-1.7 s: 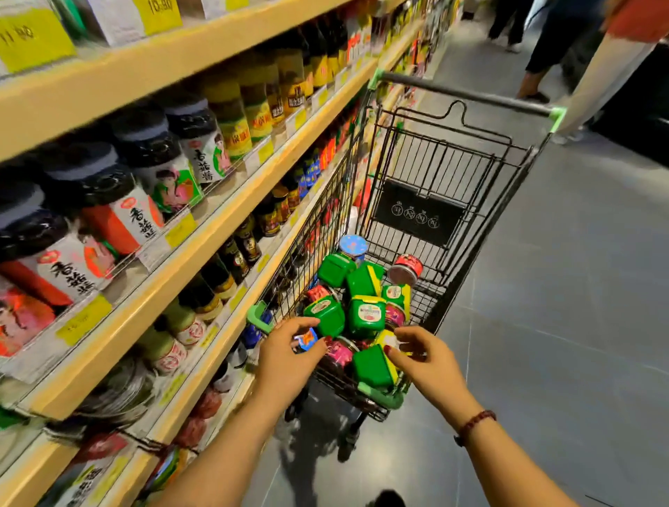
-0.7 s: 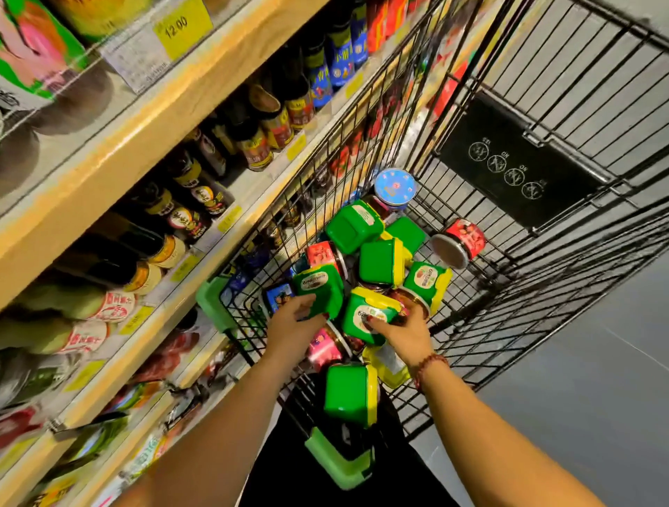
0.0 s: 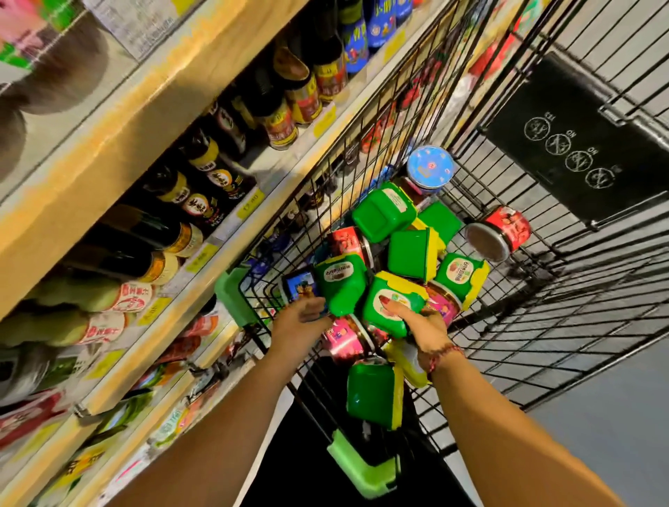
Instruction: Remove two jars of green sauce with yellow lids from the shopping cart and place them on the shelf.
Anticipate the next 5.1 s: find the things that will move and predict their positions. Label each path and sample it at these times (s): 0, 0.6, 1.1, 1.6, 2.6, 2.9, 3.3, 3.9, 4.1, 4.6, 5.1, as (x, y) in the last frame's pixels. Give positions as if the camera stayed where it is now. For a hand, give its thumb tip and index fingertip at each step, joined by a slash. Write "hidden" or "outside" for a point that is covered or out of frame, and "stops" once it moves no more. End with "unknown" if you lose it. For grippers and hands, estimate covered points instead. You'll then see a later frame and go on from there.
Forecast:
green sauce tub with yellow lid: (394, 304) (355, 318) (289, 304) (280, 292) (282, 285) (287, 287) (290, 336) outside hidden hidden hidden
green sauce tub with yellow lid: (341, 282) (341, 282) (341, 282) (342, 282) (362, 275) (388, 273) (427, 347) hidden hidden hidden hidden
left hand: (331, 320)/(325, 302) (351, 303)/(344, 284) (274, 292)/(283, 278) (267, 271)/(268, 265) (265, 266)/(271, 261) (270, 284)/(296, 268) (269, 362)/(298, 306) unknown
right hand: (381, 306)/(394, 303) (345, 327)/(359, 300) (352, 262)/(356, 280) (333, 265)/(356, 279) (359, 273)/(379, 260) (383, 288)/(410, 249) (431, 396)/(440, 276) unknown

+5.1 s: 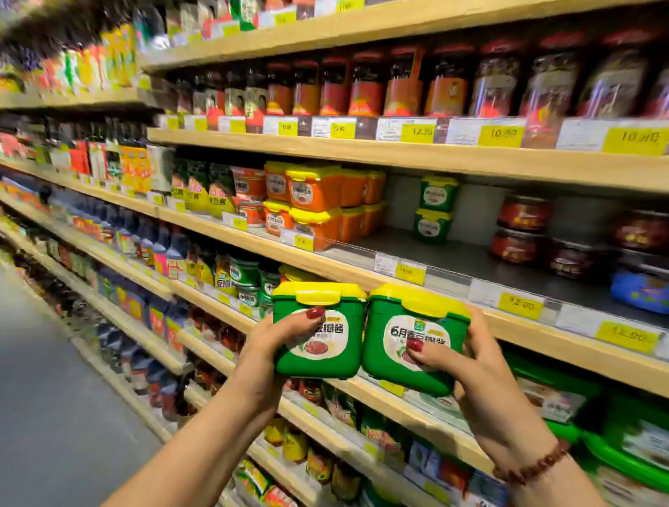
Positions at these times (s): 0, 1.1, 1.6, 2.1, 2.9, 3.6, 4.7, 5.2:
green sauce tub with yellow lid: (318, 330) (277, 203) (279, 208) (286, 211) (345, 194) (362, 198) (367, 199) (361, 196)
green sauce tub with yellow lid: (414, 339) (364, 217) (363, 238) stops
left hand: (324, 331)/(338, 317) (278, 209)/(289, 207) (274, 209)/(291, 212) (280, 209)/(297, 215) (346, 188)/(347, 187) (352, 196)/(355, 196) (347, 220)/(348, 203) (335, 227)/(339, 208)
right hand: (416, 368)/(423, 307) (353, 221)/(383, 198) (354, 247)/(375, 218) (362, 246)/(374, 222) (339, 209)/(375, 193) (359, 210)/(389, 193) (370, 215)/(392, 204) (365, 217)/(386, 205)

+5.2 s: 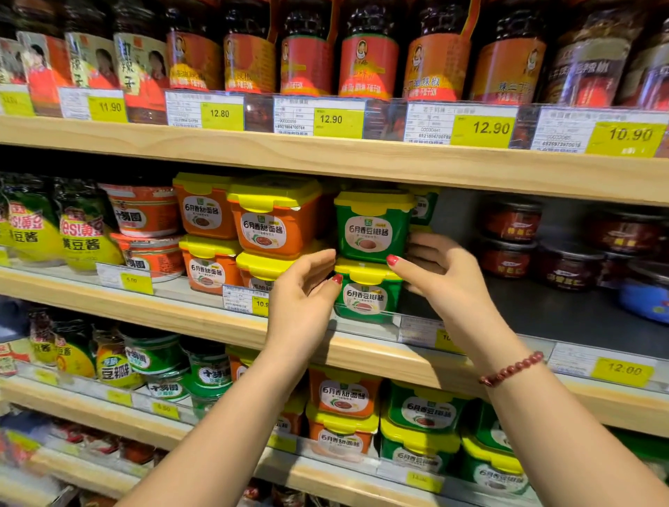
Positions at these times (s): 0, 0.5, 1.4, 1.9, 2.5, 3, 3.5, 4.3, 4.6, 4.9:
left hand: (337, 279)/(339, 248) (535, 398)/(552, 390) outside outside outside outside outside outside outside outside
right hand: (388, 259)/(405, 234) (580, 412)/(594, 383) unknown

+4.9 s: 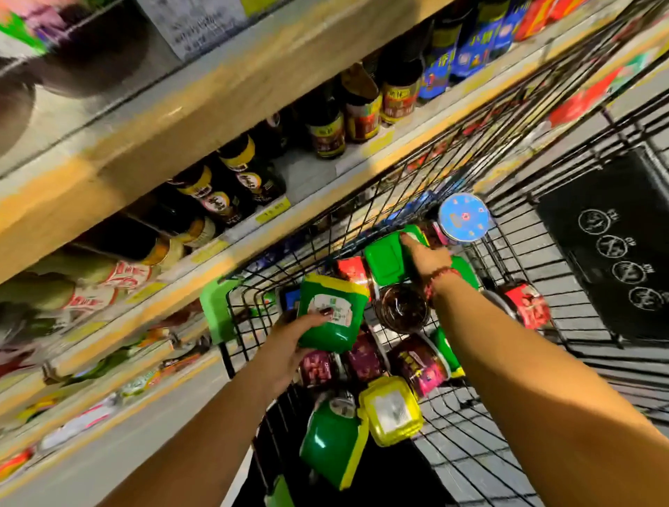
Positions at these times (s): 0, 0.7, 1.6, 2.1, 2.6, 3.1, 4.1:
green sauce tub with yellow lid and face label: (331, 314) (308, 339) outside hidden hidden hidden hidden
green sauce tub with yellow lid: (395, 256) (398, 284) outside hidden hidden hidden hidden
left hand: (326, 320)/(327, 307) (307, 346)/(304, 330) outside unknown
right hand: (404, 234)/(438, 248) (404, 278)/(413, 262) unknown

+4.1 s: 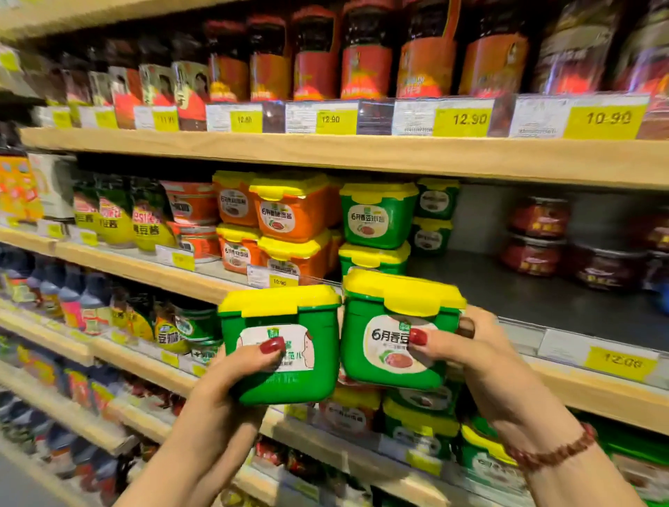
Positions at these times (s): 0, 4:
green sauce tub with yellow lid and face label: (282, 344) (352, 272)
green sauce tub with yellow lid: (400, 328) (395, 239)
left hand: (328, 355)/(271, 377) (358, 282)/(358, 270)
right hand: (415, 362)/(392, 312) (391, 248)/(399, 226)

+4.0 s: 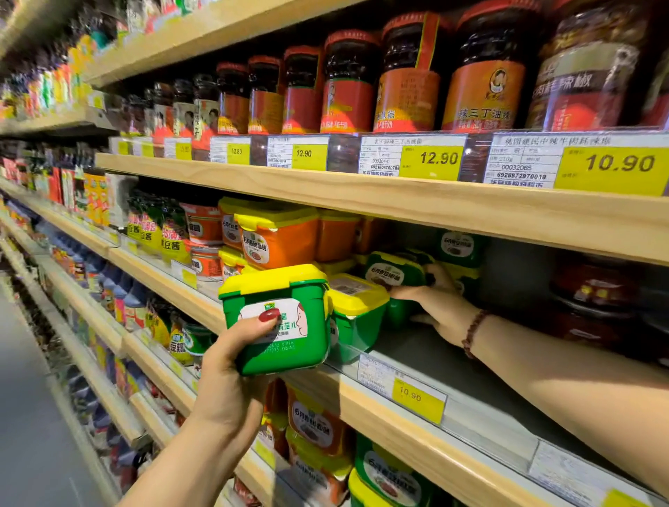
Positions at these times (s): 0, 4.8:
green sauce tub with yellow lid and face label: (277, 319) (252, 280)
green sauce tub with yellow lid: (395, 282) (393, 298)
left hand: (282, 332)/(285, 318) (239, 295)/(267, 273)
right hand: (386, 292)/(405, 269) (408, 276)/(431, 242)

